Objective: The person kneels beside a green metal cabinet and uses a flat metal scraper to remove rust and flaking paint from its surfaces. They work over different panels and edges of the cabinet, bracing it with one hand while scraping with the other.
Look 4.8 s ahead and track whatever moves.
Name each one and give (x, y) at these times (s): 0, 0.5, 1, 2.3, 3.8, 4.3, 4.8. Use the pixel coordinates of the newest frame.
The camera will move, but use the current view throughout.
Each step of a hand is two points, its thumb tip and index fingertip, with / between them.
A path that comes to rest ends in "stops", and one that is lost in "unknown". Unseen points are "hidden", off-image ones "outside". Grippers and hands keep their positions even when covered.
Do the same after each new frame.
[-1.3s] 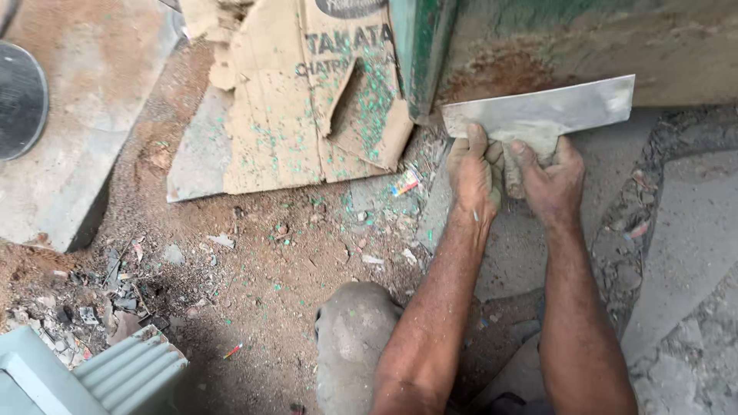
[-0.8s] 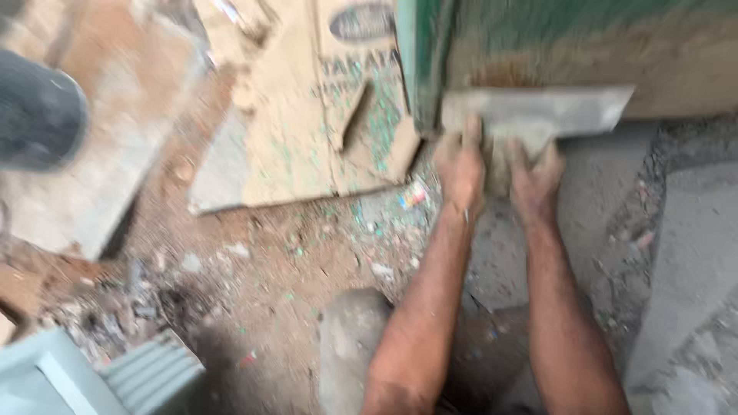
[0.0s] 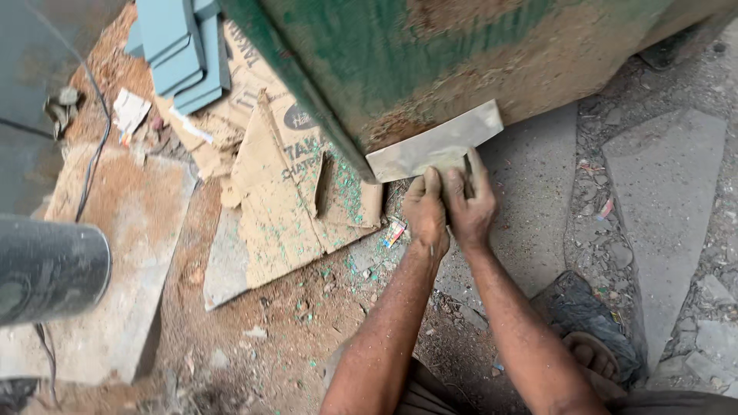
flat metal scraper: (437, 149) (419, 164) (413, 171) (482, 124) (463, 132) (440, 152) (430, 163)
left hand: (429, 165)/(445, 165) (417, 179)/(423, 189) (416, 194)/(416, 207) (448, 178)/(441, 167) (376, 161)/(420, 156) (416, 163)/(425, 160) (423, 183)/(427, 187)
right hand: (452, 167)/(473, 145) (430, 182)/(449, 162) (429, 191)/(439, 181) (518, 142)/(495, 145) (499, 133)/(505, 123) (463, 160)/(469, 148) (441, 175)/(443, 166)

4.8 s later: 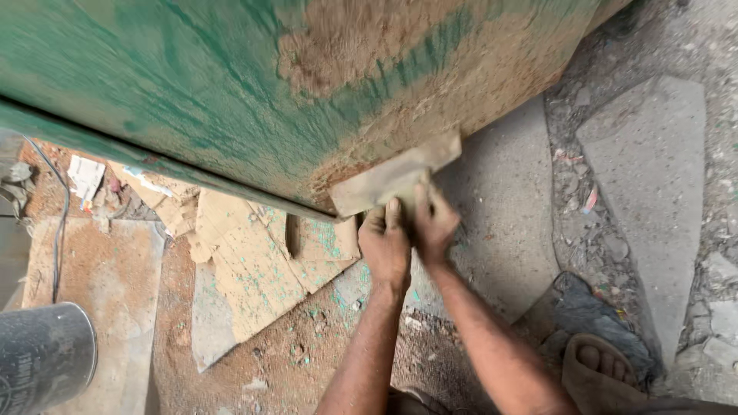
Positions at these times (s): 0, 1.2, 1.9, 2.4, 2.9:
flat metal scraper: (398, 180) (423, 155) (416, 176) (428, 161) (437, 178)
left hand: (395, 203)/(400, 204) (419, 185)/(427, 193) (384, 184)/(391, 185) (393, 174)/(400, 179) (405, 177)/(410, 181)
right hand: (412, 190)/(413, 179) (443, 169)/(451, 151) (398, 183)/(399, 183) (418, 179)/(420, 177) (423, 177)/(424, 170)

